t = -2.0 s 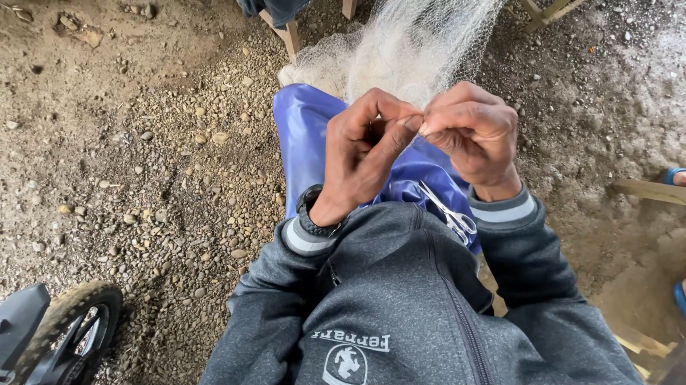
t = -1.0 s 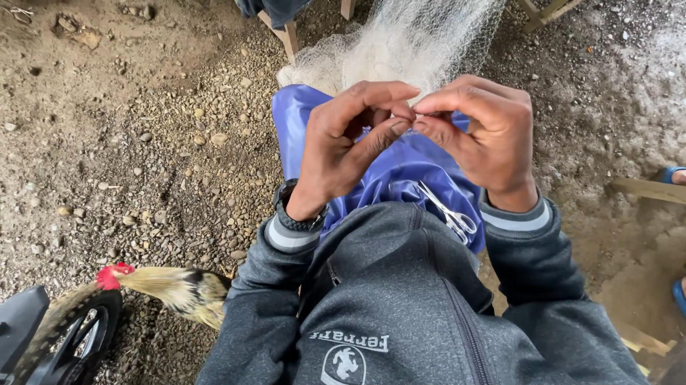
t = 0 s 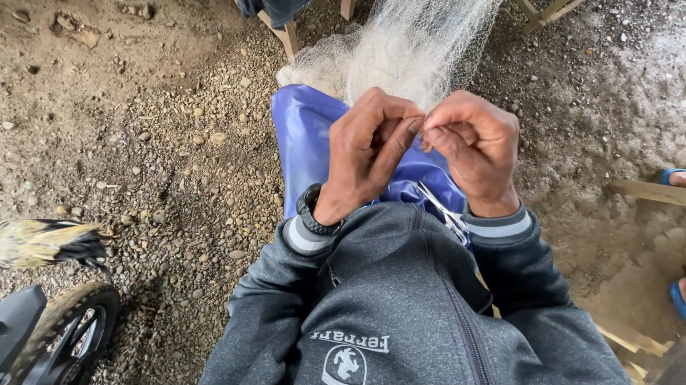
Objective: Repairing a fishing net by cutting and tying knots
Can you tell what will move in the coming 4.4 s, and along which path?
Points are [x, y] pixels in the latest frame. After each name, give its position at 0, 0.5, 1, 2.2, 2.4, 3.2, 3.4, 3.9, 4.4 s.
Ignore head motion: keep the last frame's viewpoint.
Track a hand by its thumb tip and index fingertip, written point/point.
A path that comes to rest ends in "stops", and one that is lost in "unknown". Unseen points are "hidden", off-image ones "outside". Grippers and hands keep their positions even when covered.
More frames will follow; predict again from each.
left hand: [421, 121]/[423, 114] [418, 131]/[418, 130] [425, 139]/[428, 135] [409, 112]/[407, 108] [414, 116]/[412, 113] [423, 128]/[425, 128] [428, 128]/[430, 125] [427, 132]/[420, 90] [423, 118]/[422, 115]
right hand: [428, 130]/[429, 128] [434, 135]/[430, 126] [447, 115]/[440, 121] [421, 110]/[417, 112] [411, 120]/[416, 118] [421, 141]/[426, 143] [441, 136]/[436, 127] [449, 107]/[439, 109] [428, 117]/[431, 113]

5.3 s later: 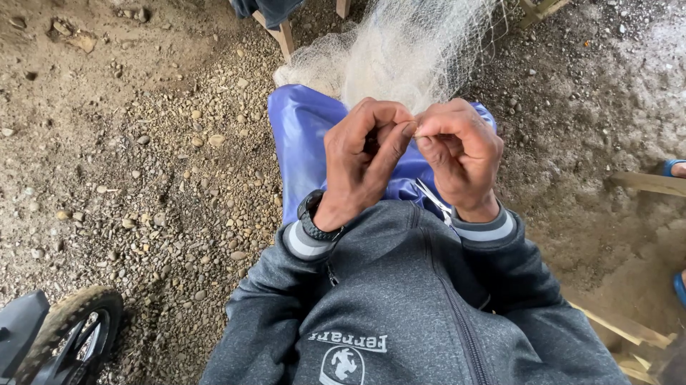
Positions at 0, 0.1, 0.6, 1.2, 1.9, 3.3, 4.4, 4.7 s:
left hand: [413, 123]/[410, 122] [413, 124]/[410, 124] [412, 127]/[410, 127] [423, 142]/[423, 137] [416, 129]/[411, 108] [419, 132]/[419, 133] [425, 136]/[426, 135] [427, 136]/[428, 137]
right hand: [418, 133]/[418, 133] [415, 135]/[416, 135] [423, 132]/[420, 116] [470, 107]/[459, 114] [445, 110]/[433, 113] [426, 143]/[423, 146] [431, 133]/[434, 130] [473, 111]/[451, 111]

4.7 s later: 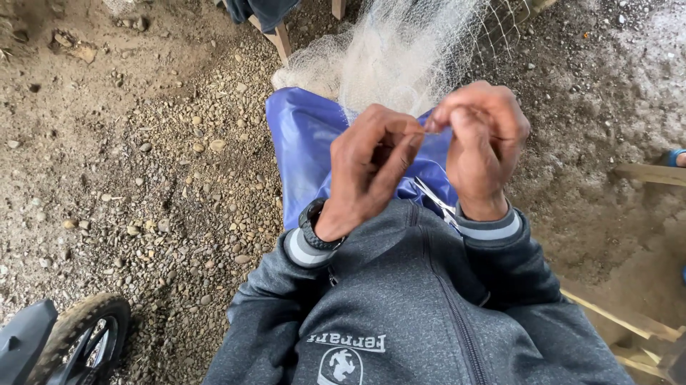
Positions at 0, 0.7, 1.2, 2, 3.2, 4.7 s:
left hand: [418, 135]/[419, 135] [409, 130]/[404, 123] [410, 135]/[407, 127] [409, 137]/[406, 133] [414, 142]/[414, 138] [398, 129]/[394, 124]
right hand: [463, 108]/[442, 108] [445, 108]/[431, 117] [420, 121]/[420, 121] [415, 141]/[416, 144] [428, 121]/[423, 121] [416, 129]/[415, 125]

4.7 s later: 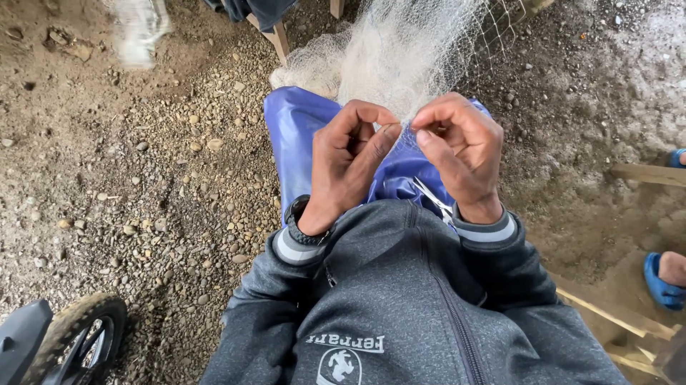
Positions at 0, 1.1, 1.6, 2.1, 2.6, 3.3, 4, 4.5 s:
left hand: [397, 129]/[393, 123] [399, 131]/[396, 124] [406, 136]/[403, 131] [406, 133]/[404, 123] [404, 138]/[405, 134] [417, 147]/[427, 136] [409, 138]/[405, 130] [406, 136]/[403, 137]
right hand: [415, 128]/[414, 124] [410, 122]/[405, 124] [434, 113]/[423, 120] [411, 129]/[413, 131] [410, 143]/[409, 142] [424, 153]/[422, 110] [414, 136]/[416, 135] [413, 145]/[415, 144]

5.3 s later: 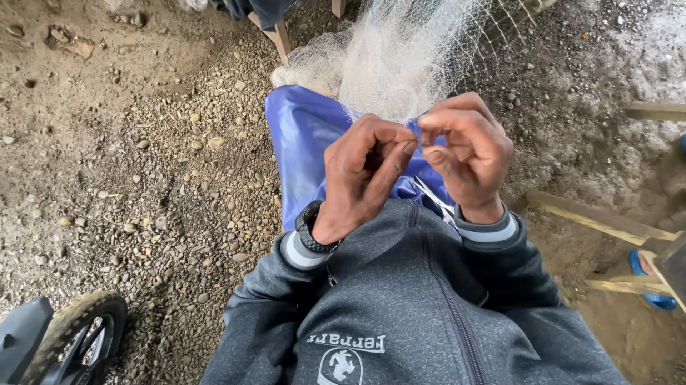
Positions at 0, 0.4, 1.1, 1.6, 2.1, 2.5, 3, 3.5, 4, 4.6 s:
left hand: [413, 140]/[413, 138] [409, 140]/[410, 139] [415, 150]/[414, 148] [409, 130]/[408, 122] [412, 135]/[410, 128] [414, 140]/[411, 131] [410, 146]/[409, 138] [413, 149]/[409, 144] [415, 146]/[417, 140] [416, 139]/[417, 135]
right hand: [427, 145]/[421, 125] [512, 88]/[485, 110] [475, 96]/[462, 108] [409, 141]/[405, 133] [431, 120]/[424, 123] [421, 132]/[422, 134] [422, 144]/[420, 143] [414, 157]/[417, 157] [430, 131]/[425, 134] [416, 151]/[415, 114]

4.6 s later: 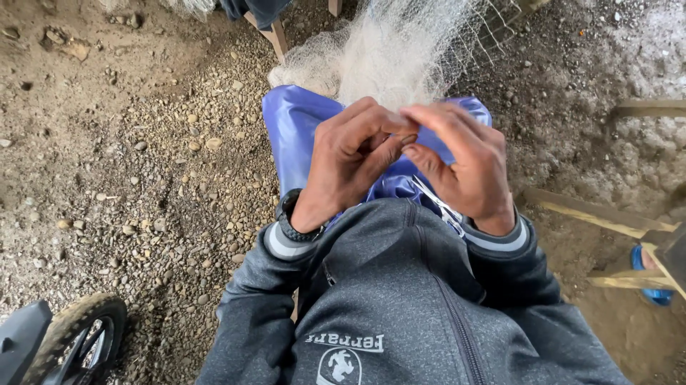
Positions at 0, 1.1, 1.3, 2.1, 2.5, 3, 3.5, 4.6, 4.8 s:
left hand: [412, 137]/[413, 133] [415, 129]/[412, 130] [410, 126]/[408, 131] [408, 135]/[409, 140] [415, 142]/[414, 146] [401, 126]/[402, 128] [418, 140]/[415, 90] [426, 140]/[426, 131] [423, 140]/[422, 140]
right hand: [412, 149]/[412, 111] [424, 132]/[421, 137] [418, 137]/[416, 139] [425, 137]/[422, 113] [423, 131]/[417, 130] [504, 109]/[480, 114] [434, 132]/[426, 124] [431, 142]/[428, 138] [424, 148]/[423, 149]

